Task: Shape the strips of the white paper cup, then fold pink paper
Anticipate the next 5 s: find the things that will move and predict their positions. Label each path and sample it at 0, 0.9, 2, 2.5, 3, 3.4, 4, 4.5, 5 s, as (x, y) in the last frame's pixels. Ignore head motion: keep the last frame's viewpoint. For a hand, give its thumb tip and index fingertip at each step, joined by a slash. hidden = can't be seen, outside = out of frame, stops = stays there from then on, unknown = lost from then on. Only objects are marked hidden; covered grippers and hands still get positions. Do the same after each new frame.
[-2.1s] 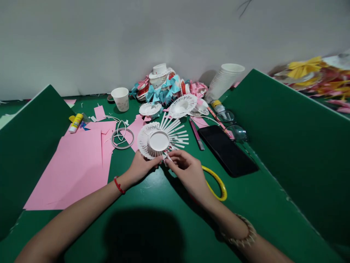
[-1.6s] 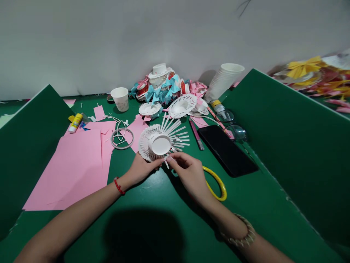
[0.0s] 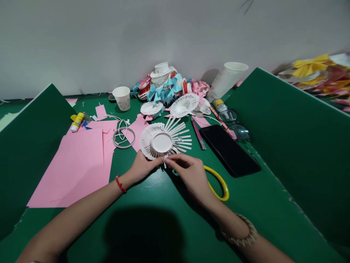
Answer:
white paper cup cut into radial strips: (162, 142) (150, 163) stops
left hand: (166, 157)/(162, 152) (149, 193)/(155, 192) (145, 189)/(160, 181) (145, 189)/(160, 182) (147, 191)/(159, 185) stops
right hand: (165, 159)/(166, 160) (166, 181)/(162, 182) (167, 192)/(163, 189) (166, 187)/(162, 187) (165, 189)/(161, 186) (166, 188)/(161, 187) (166, 188)/(161, 188) (164, 180)/(163, 184) (165, 177)/(166, 181)

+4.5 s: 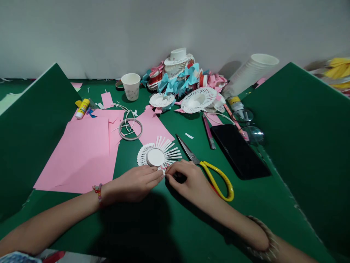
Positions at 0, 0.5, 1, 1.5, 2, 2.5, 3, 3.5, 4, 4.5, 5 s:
white paper cup cut into radial strips: (156, 157) (156, 157) (156, 157) (156, 157) (155, 156) (165, 146) (172, 146) (172, 133) (171, 138) (175, 138) (171, 133)
left hand: (151, 184)/(165, 179) (152, 184)/(166, 178) (153, 185)/(167, 179) (152, 184)/(166, 178) (154, 186)/(164, 178) (158, 187)/(159, 182) (172, 165)/(167, 163) (177, 154)/(171, 154) (178, 156)/(174, 146) (179, 156)/(176, 151) (177, 152)/(170, 155)
right hand: (169, 174)/(168, 179) (170, 172)/(171, 176) (169, 169)/(172, 171) (168, 169)/(171, 172) (165, 161)/(157, 147) (166, 154)/(161, 135) (176, 153)/(170, 131) (176, 154)/(185, 140) (175, 157)/(185, 143) (180, 154)/(189, 143) (176, 157)/(185, 145)

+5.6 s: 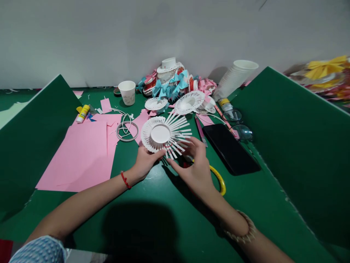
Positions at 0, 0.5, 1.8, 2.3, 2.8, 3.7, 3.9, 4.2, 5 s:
white paper cup cut into radial strips: (161, 133) (159, 133) (170, 142) (169, 139) (163, 136) (163, 133) (162, 133) (162, 134) (159, 132)
left hand: (168, 150)/(161, 153) (168, 150)/(163, 151) (169, 157)/(168, 150) (171, 157)/(168, 150) (169, 153)/(165, 152) (170, 153)/(168, 146) (170, 152)/(167, 146) (170, 152)/(167, 145) (167, 150)/(164, 145)
right hand: (169, 158)/(183, 139) (170, 155)/(167, 154) (173, 154)/(177, 151) (171, 154)/(170, 154) (173, 152)/(172, 154) (169, 155)/(179, 148) (170, 155)/(180, 147) (168, 156)/(178, 147) (170, 156)/(165, 154)

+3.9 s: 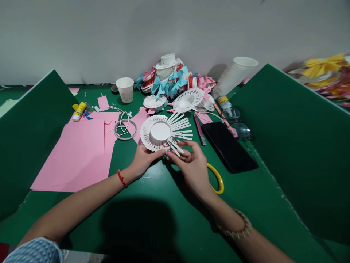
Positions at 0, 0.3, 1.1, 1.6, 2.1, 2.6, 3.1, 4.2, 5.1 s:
white paper cup cut into radial strips: (160, 131) (160, 132) (157, 130) (160, 131) (169, 138) (169, 134) (169, 137) (162, 134) (161, 131)
left hand: (168, 151)/(165, 145) (168, 150)/(165, 143) (166, 149)/(162, 143) (167, 149)/(163, 145) (165, 156)/(164, 154) (170, 156)/(166, 152) (169, 155)/(166, 149) (169, 151)/(165, 147) (168, 150)/(164, 147)
right hand: (168, 153)/(179, 145) (167, 154)/(177, 146) (169, 155)/(164, 152) (168, 157)/(166, 158) (172, 155)/(171, 156) (171, 154)/(173, 154) (170, 153)/(175, 149) (169, 155)/(172, 155) (170, 160)/(165, 157)

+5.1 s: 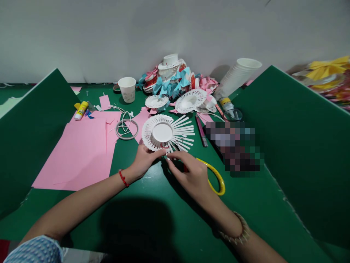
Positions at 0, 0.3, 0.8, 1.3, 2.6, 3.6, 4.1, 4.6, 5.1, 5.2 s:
white paper cup cut into radial strips: (162, 131) (164, 132) (168, 137) (172, 135) (176, 135) (168, 136) (167, 134) (166, 133) (162, 134) (162, 134)
left hand: (169, 151)/(166, 147) (169, 151)/(166, 148) (167, 153)/(167, 152) (170, 156)/(169, 153) (164, 149)/(162, 153) (172, 154)/(168, 148) (174, 158)/(170, 151) (171, 153)/(166, 146) stops
right hand: (171, 160)/(166, 158) (172, 159)/(167, 158) (172, 156)/(170, 159) (173, 154)/(174, 155) (173, 153)/(176, 154) (172, 155)/(174, 155) (174, 153)/(175, 153) (172, 154)/(178, 151) (170, 155)/(172, 155) (170, 155)/(172, 155)

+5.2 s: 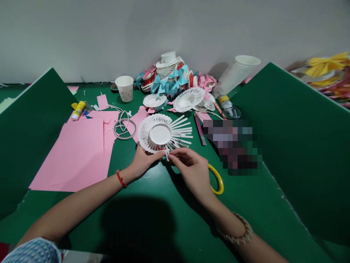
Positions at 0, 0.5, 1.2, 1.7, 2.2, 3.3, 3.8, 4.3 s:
white paper cup cut into radial strips: (160, 134) (158, 135) (160, 137) (166, 141) (170, 132) (169, 137) (174, 136) (171, 136)
left hand: (169, 152)/(163, 148) (166, 150)/(160, 142) (165, 149)/(163, 140) (168, 153)/(169, 140) (171, 156)/(169, 152) (168, 158)/(166, 154) (163, 147)/(159, 153) (166, 152)/(165, 151)
right hand: (168, 155)/(170, 155) (167, 156)/(167, 157) (171, 157)/(167, 156) (170, 155)/(169, 153) (172, 152)/(172, 151) (170, 153)/(171, 154) (174, 151)/(176, 152) (174, 151)/(177, 151)

